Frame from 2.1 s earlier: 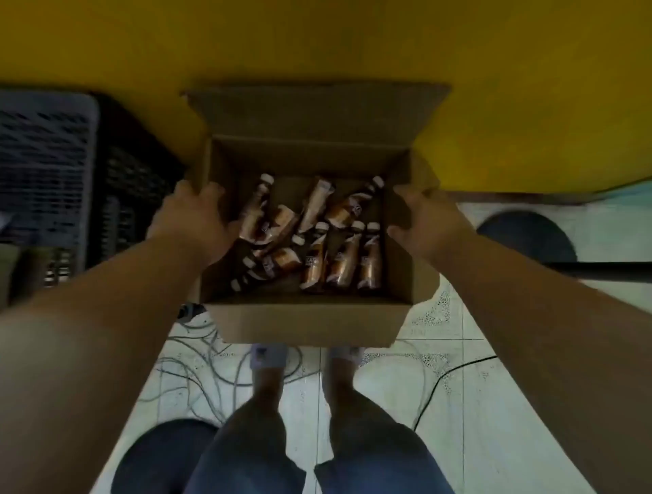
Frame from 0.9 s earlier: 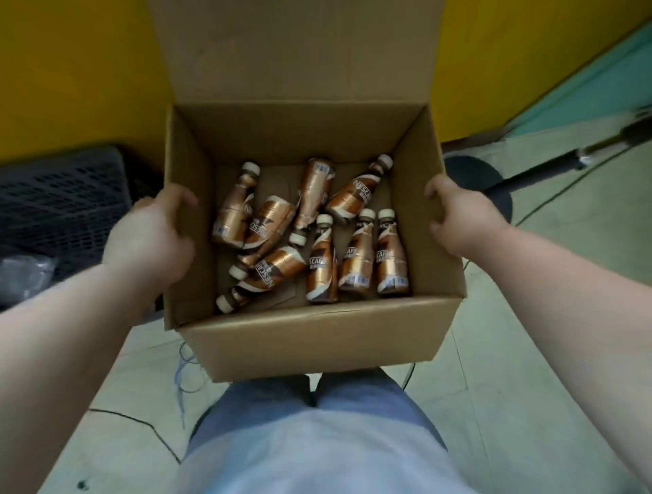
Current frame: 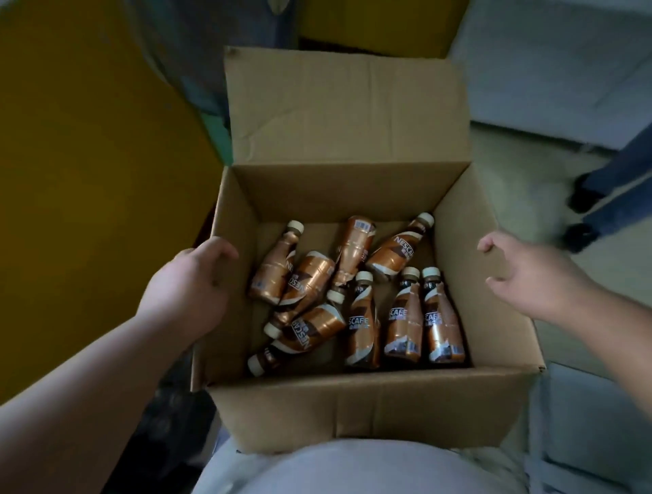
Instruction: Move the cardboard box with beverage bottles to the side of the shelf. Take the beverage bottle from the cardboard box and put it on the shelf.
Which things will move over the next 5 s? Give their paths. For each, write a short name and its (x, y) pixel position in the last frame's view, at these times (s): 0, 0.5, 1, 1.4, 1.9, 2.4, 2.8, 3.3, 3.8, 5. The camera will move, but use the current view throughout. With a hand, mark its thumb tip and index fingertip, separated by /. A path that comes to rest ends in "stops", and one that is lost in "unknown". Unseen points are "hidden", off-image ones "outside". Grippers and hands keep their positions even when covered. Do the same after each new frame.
open cardboard box: (357, 280) (507, 223) outside outside outside outside outside outside outside outside
left hand: (215, 288)/(236, 253) (417, 140)/(447, 128) (616, 89)/outside outside outside outside outside outside outside outside
right hand: (487, 280)/(482, 251) (648, 292)/outside outside outside outside outside outside outside outside outside

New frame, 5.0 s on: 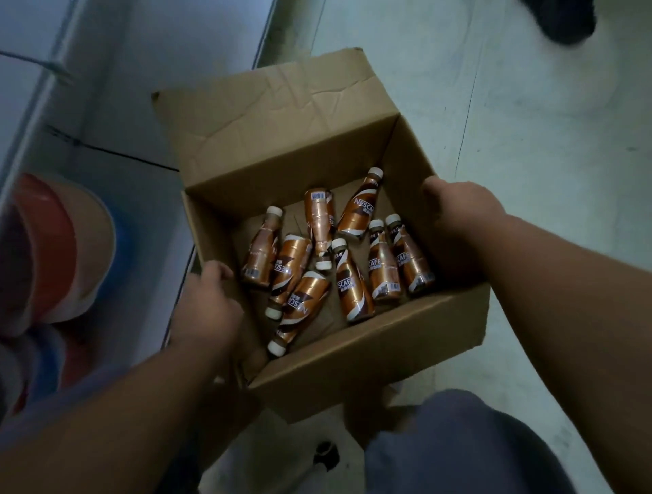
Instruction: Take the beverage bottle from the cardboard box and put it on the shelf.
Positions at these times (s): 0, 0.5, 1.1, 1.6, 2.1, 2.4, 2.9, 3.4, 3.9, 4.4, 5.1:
brown Nescafe bottle: (301, 308) (301, 308) (301, 308) (305, 289) (305, 293) (308, 287) (146, 351) hidden outside outside outside
brown Nescafe bottle: (383, 263) (383, 263) (383, 263) (362, 283) (336, 273) (331, 268) (244, 280) hidden outside outside outside
left hand: (227, 297)/(230, 268) (252, 288)/(249, 273) (316, 285)/(312, 265) (299, 287)/(291, 277) (297, 305)/(287, 289) (308, 301)/(292, 285) (158, 288)/(144, 266) unknown
right hand: (439, 213)/(425, 180) (408, 248)/(406, 228) (359, 259)/(363, 244) (345, 265)/(352, 241) (326, 273)/(324, 247) (322, 267)/(322, 248) (214, 300)/(202, 272) unknown

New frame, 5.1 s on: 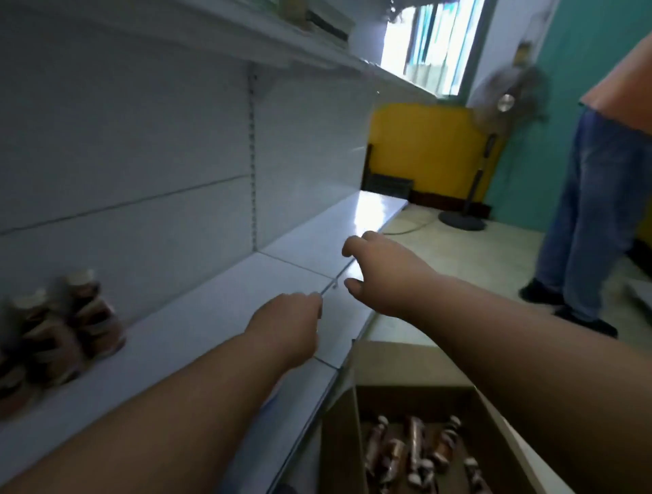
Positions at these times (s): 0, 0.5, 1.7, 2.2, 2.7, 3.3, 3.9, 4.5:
brown Nescafe bottle: (391, 463) (391, 463) (400, 458) (358, 385) (197, 298) (141, 300) (144, 323) (144, 323)
brown Nescafe bottle: (429, 479) (429, 479) (427, 465) (401, 371) (242, 269) (162, 277) hidden hidden
left hand: (319, 329)/(320, 313) (402, 437)/(404, 418) (402, 459)/(402, 454) (363, 363)/(358, 353) (189, 246)/(199, 243) (135, 258)/(147, 246) (179, 267)/(187, 250) (426, 392)/(430, 366)
right hand: (344, 278)/(345, 250) (419, 398)/(416, 381) (429, 456)/(431, 439) (410, 359)/(403, 344) (247, 240)/(252, 228) (167, 256)/(166, 244) (212, 243)/(207, 221) (455, 345)/(451, 321)

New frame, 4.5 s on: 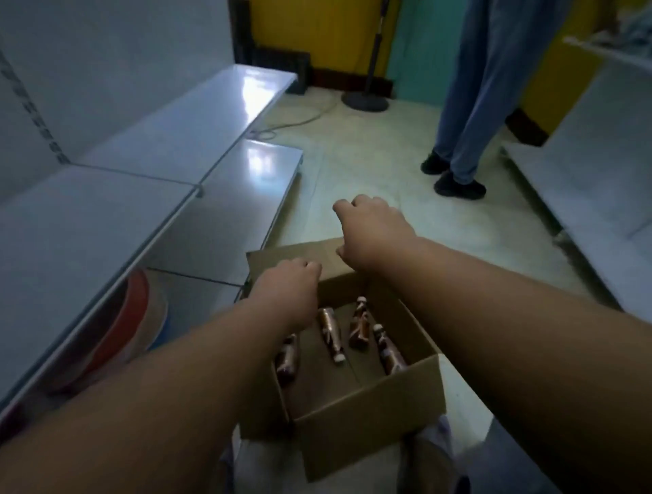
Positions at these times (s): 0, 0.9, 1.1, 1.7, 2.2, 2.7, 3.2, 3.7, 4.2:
brown Nescafe bottle: (287, 356) (291, 353) (296, 354) (249, 254) outside outside outside stops
brown Nescafe bottle: (330, 332) (330, 324) (329, 319) (306, 209) (24, 180) outside outside stops
left hand: (316, 298)/(321, 267) (301, 337)/(302, 321) (305, 335)/(307, 313) (253, 226)/(248, 210) outside outside outside (224, 230)/(236, 197) (353, 322)/(361, 305)
right hand: (342, 238)/(337, 210) (330, 351)/(327, 346) (337, 346)/(328, 336) (301, 180)/(305, 171) outside/(5, 97) outside outside (260, 165)/(241, 125) (390, 304)/(386, 282)

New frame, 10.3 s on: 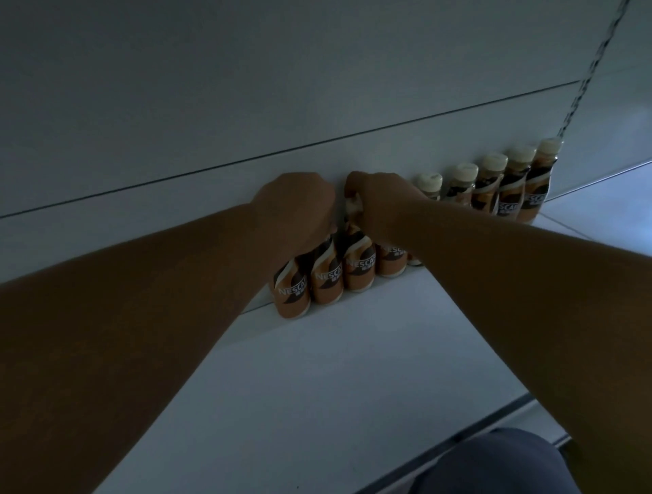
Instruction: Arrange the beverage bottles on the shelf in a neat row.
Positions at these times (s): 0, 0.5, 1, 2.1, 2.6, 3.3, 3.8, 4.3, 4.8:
brown Nescafe bottle: (459, 188) (459, 188) (459, 188) (459, 188) (459, 188) (459, 188) (480, 208) (486, 210) (474, 212)
brown Nescafe bottle: (391, 259) (391, 259) (391, 259) (399, 239) (392, 242) (392, 253) stops
brown Nescafe bottle: (487, 186) (487, 186) (487, 186) (487, 186) (487, 186) (487, 186) (491, 203) (491, 206) (486, 208)
brown Nescafe bottle: (429, 187) (429, 187) (429, 187) (433, 230) (424, 231) stops
left hand: (334, 218)/(316, 208) (332, 218)/(318, 205) (421, 203)/(413, 169) (415, 191)/(404, 178) (408, 192)/(395, 181) (419, 188)/(406, 172) (480, 180)/(470, 161) (480, 176)/(476, 161) (464, 174)/(462, 162)
right hand: (354, 208)/(348, 190) (355, 206)/(345, 187) (471, 198)/(465, 191) (436, 180)/(428, 171) (428, 183)/(417, 176) (442, 180)/(438, 157) (503, 181)/(489, 153) (490, 161)/(487, 153) (488, 167)/(482, 160)

